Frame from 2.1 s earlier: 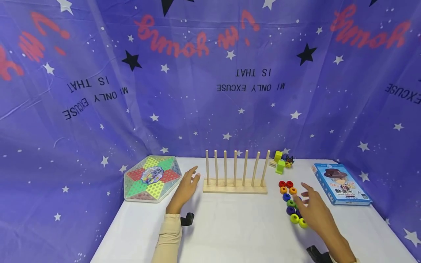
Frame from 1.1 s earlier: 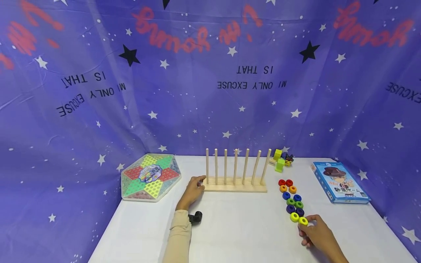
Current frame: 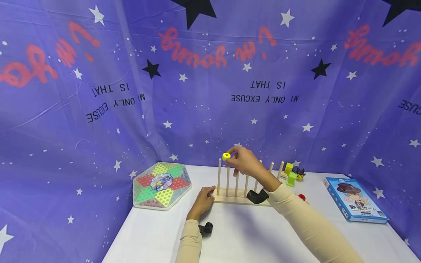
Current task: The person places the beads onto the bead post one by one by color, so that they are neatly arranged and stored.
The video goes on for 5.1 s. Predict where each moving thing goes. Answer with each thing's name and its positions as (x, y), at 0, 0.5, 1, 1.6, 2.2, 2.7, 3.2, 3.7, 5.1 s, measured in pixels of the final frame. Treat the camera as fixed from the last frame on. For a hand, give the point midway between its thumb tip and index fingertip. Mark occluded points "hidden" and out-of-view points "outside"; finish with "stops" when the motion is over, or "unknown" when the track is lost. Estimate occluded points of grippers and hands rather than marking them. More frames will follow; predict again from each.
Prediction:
yellow ring bead: (226, 156) (221, 156) (220, 158) (218, 192) stops
yellow ring bead: (309, 232) (309, 232) (309, 232) (309, 232) (309, 232) (309, 232) (308, 233) (307, 234) (221, 156)
right hand: (225, 158) (219, 159) (218, 159) (280, 153) (318, 222) (309, 233) (308, 236) (308, 236) (219, 157)

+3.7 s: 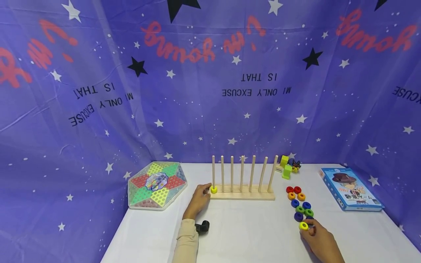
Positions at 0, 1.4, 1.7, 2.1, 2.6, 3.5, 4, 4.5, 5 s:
yellow ring bead: (303, 226) (215, 153) (214, 154) (214, 186) stops
purple ring bead: (309, 219) hidden hidden hidden hidden (310, 220) (310, 220) (299, 189) (258, 157)
right hand: (304, 229) (211, 155) (211, 156) (217, 153) (292, 165) (311, 221) (310, 221) (297, 190) (256, 159)

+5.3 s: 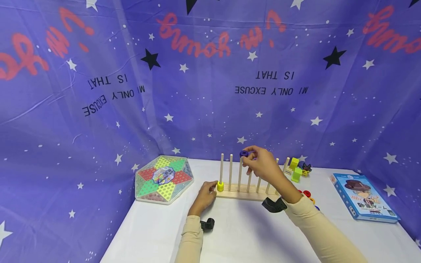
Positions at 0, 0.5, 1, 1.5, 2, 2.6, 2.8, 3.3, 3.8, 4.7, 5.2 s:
purple ring bead: (244, 153) (232, 152) (232, 153) (230, 188) stops
purple ring bead: (307, 221) (307, 221) (307, 221) (307, 221) (307, 221) (307, 221) (307, 222) (307, 222) (306, 222) (261, 153) (233, 151)
right hand: (242, 156) (229, 154) (229, 155) (237, 155) (295, 176) (313, 217) (309, 221) (307, 222) (306, 222) (258, 155) (229, 153)

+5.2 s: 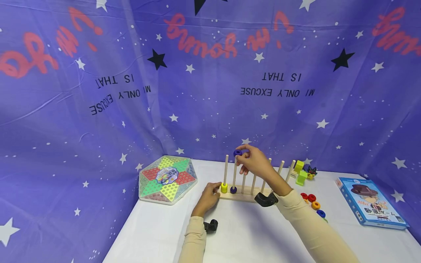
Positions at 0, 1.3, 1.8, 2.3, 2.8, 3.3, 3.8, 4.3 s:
purple ring bead: (237, 153) (233, 187) stops
green ring bead: (323, 222) (323, 222) (323, 222) (323, 221) (325, 221) (323, 195) (290, 161) (253, 154)
right hand: (234, 154) (309, 158) (329, 205) (325, 222) (326, 223) (324, 195) (287, 163) (250, 155)

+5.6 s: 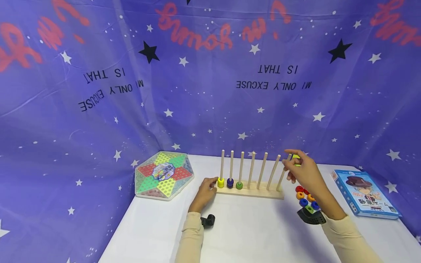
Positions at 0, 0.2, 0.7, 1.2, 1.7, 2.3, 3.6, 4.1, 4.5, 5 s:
green ring bead: (309, 210) (309, 210) (309, 210) (309, 212) (310, 200) (289, 159) (239, 181) stops
right hand: (282, 157) (303, 166) (314, 203) (309, 213) (308, 201) (284, 159) (242, 152) (282, 145) (312, 171) (317, 198)

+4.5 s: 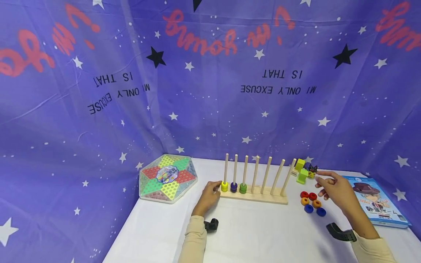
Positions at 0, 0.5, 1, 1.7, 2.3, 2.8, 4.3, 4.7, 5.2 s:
blue ring bead: (321, 212) (321, 212) (321, 212) (323, 207) (298, 167) (288, 156) (252, 188) stops
right hand: (317, 175) (322, 204) (321, 210) (324, 207) (297, 166) (285, 156) (291, 157) (315, 197) (309, 207)

